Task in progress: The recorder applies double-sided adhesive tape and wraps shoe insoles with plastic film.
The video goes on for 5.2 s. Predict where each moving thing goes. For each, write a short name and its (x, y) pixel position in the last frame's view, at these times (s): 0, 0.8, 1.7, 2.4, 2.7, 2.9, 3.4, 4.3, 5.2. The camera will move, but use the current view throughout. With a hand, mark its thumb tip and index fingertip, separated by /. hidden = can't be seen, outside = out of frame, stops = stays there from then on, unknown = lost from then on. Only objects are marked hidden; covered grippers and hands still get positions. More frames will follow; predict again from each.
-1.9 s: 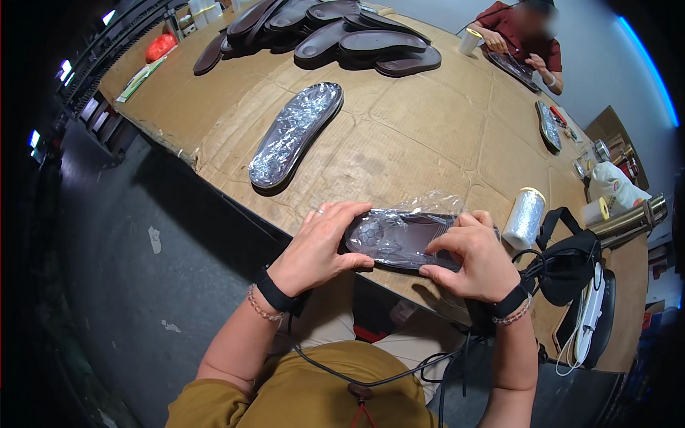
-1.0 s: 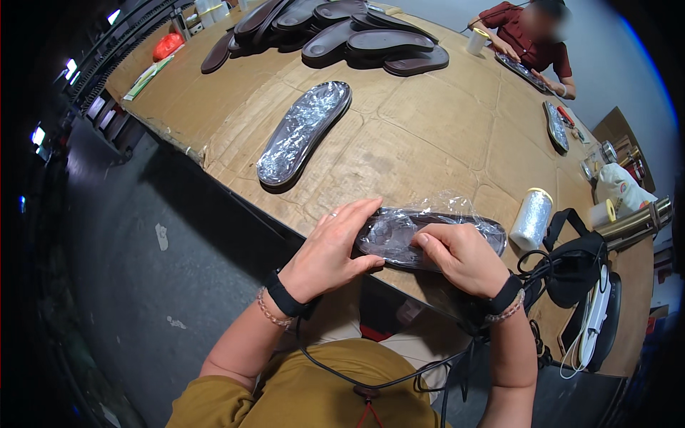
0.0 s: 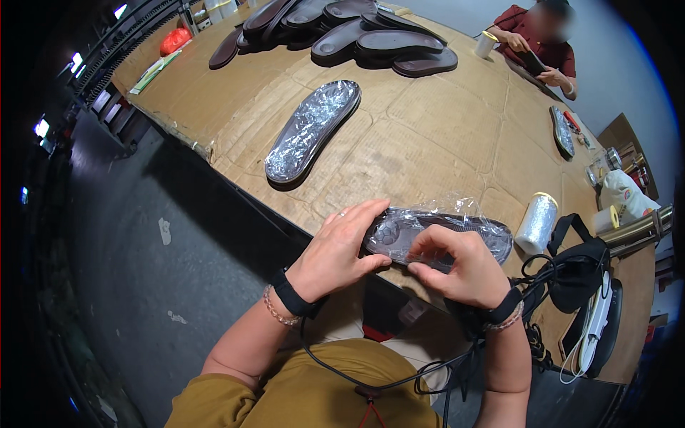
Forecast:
left hand: (385, 262)/(388, 201) (384, 260)/(388, 203) (373, 262)/(382, 195) (457, 254)/(444, 245) (465, 252)/(450, 247) (461, 249)/(449, 250) (479, 220)/(454, 236) (482, 217)/(475, 223) (465, 233)/(454, 241)
right hand: (412, 268)/(418, 253) (434, 244)/(443, 242) (473, 258)/(470, 251) (503, 263)/(507, 254) (491, 266)/(496, 262) (486, 266)/(493, 262) (483, 260)/(499, 243) (457, 267)/(491, 230) (456, 264)/(494, 218)

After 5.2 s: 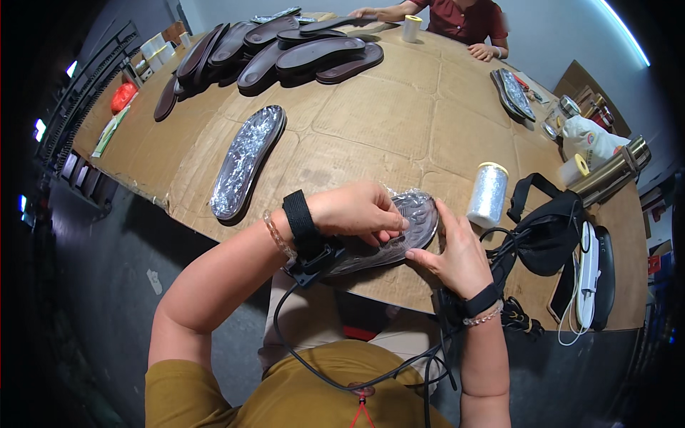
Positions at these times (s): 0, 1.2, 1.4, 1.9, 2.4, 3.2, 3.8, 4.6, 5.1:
dark brown shoe insole: (369, 240) (368, 237) (369, 236) (375, 228) (384, 212) (383, 217) (381, 219) (368, 227) (365, 228)
clear plastic film piece: (381, 227) (379, 226) (379, 225) (381, 218) (384, 202) (377, 210) (377, 212) (365, 218) (361, 219)
left hand: (407, 225)/(400, 235) (404, 212)/(395, 223) (409, 218)/(399, 228) (417, 206)/(407, 217) (409, 166)/(407, 179) (379, 159)/(396, 155) (382, 189)/(390, 147) (439, 327)/(452, 297) (351, 299)/(318, 214)
right hand: (410, 256)/(440, 201) (409, 255)/(438, 202) (409, 252)/(448, 195) (404, 243)/(445, 193) (406, 210)/(398, 215) (411, 215)/(407, 226) (412, 220)/(412, 235) (390, 264)/(399, 206) (388, 221)/(379, 191)

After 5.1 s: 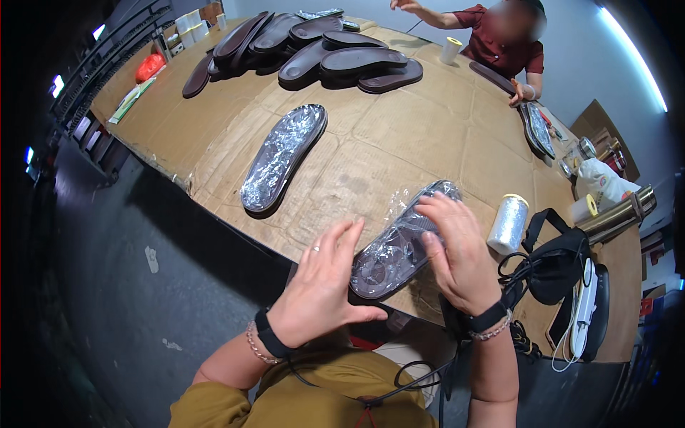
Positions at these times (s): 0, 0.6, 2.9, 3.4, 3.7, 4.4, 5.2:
dark brown shoe insole: (405, 242) (403, 242) (404, 243) (405, 240) (406, 239) (398, 246) (390, 244)
left hand: (378, 308)/(360, 221) (361, 291)/(358, 225) (370, 293)/(362, 228) (370, 294)/(363, 228) (370, 293)/(361, 227) (352, 287)/(350, 214) (365, 251)/(379, 179)
right hand: (427, 238)/(422, 208) (429, 249)/(423, 242) (397, 250)/(406, 255) (389, 271)/(386, 264) (389, 270)/(391, 262) (407, 251)/(397, 238) (410, 265)/(407, 258)

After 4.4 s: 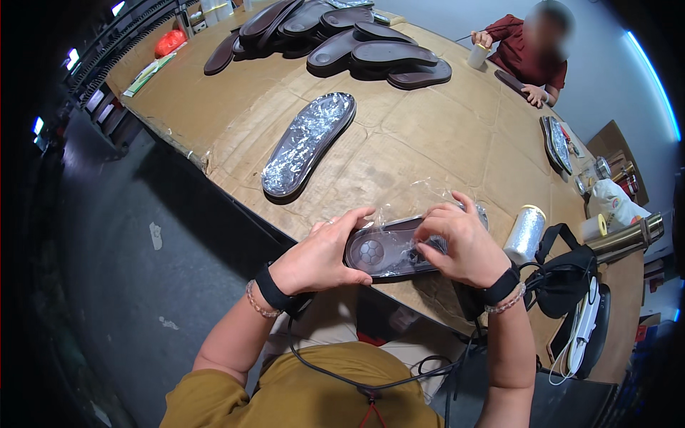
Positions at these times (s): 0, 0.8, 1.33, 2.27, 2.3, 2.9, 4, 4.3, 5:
left hand: (366, 282)/(371, 208) (391, 247)/(413, 176) (385, 237)/(381, 234) (379, 225)/(378, 223) (379, 224)/(380, 223) (384, 233)/(381, 233) (407, 234)/(409, 226) (389, 236)/(385, 211) (360, 215)/(359, 213)
right hand: (426, 251)/(417, 237) (431, 265)/(429, 258) (416, 246)/(420, 237) (405, 254)/(408, 251) (405, 253)/(408, 251) (405, 253)/(404, 246) (406, 247)/(401, 239) (404, 240)/(402, 235) (410, 243)/(414, 244)

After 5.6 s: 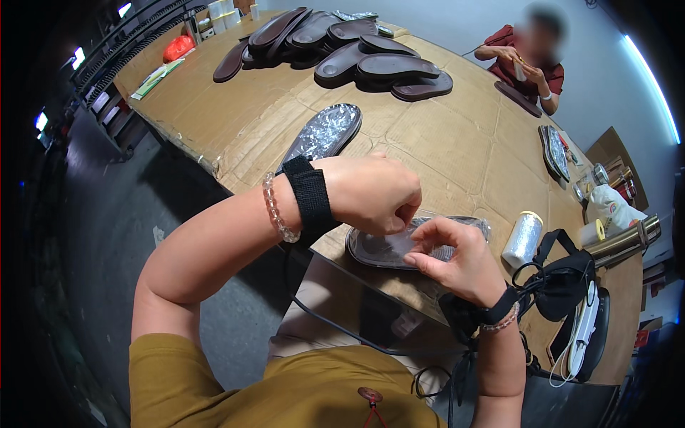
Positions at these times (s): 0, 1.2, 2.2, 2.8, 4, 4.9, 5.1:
clear plastic film piece: (413, 235) (416, 237) (415, 236) (421, 228) (433, 228) stops
left hand: (392, 227)/(392, 220) (398, 220)/(394, 217) (400, 228)/(400, 221) (399, 219)/(401, 212) (391, 198)/(386, 192) (388, 202)/(385, 188) (385, 194)/(382, 189)
right hand: (413, 250)/(418, 245) (415, 269)/(420, 268) (414, 235)/(421, 234) (386, 270)/(382, 251) (482, 247)/(494, 246) (480, 237)/(495, 249) (471, 220)/(478, 216)

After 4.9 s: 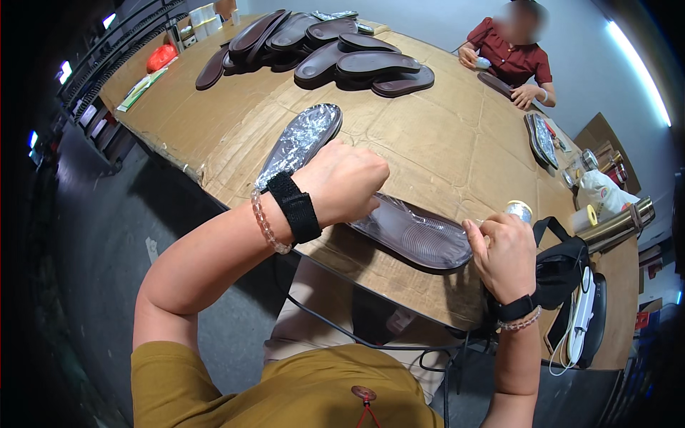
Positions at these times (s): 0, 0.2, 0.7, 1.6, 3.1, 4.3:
clear plastic film piece: (417, 219) (415, 219) (405, 212) (414, 197) (409, 198) (406, 210)
left hand: (370, 199)/(366, 186) (366, 191)/(363, 186) (368, 191)/(364, 189) (366, 189)/(375, 172) (446, 246)/(448, 231) (358, 197)/(358, 171)
right hand: (466, 229)/(483, 240) (454, 212)/(462, 208) (420, 218)/(426, 224) (457, 195)/(461, 185) (461, 217)/(465, 215) (462, 213)/(464, 217)

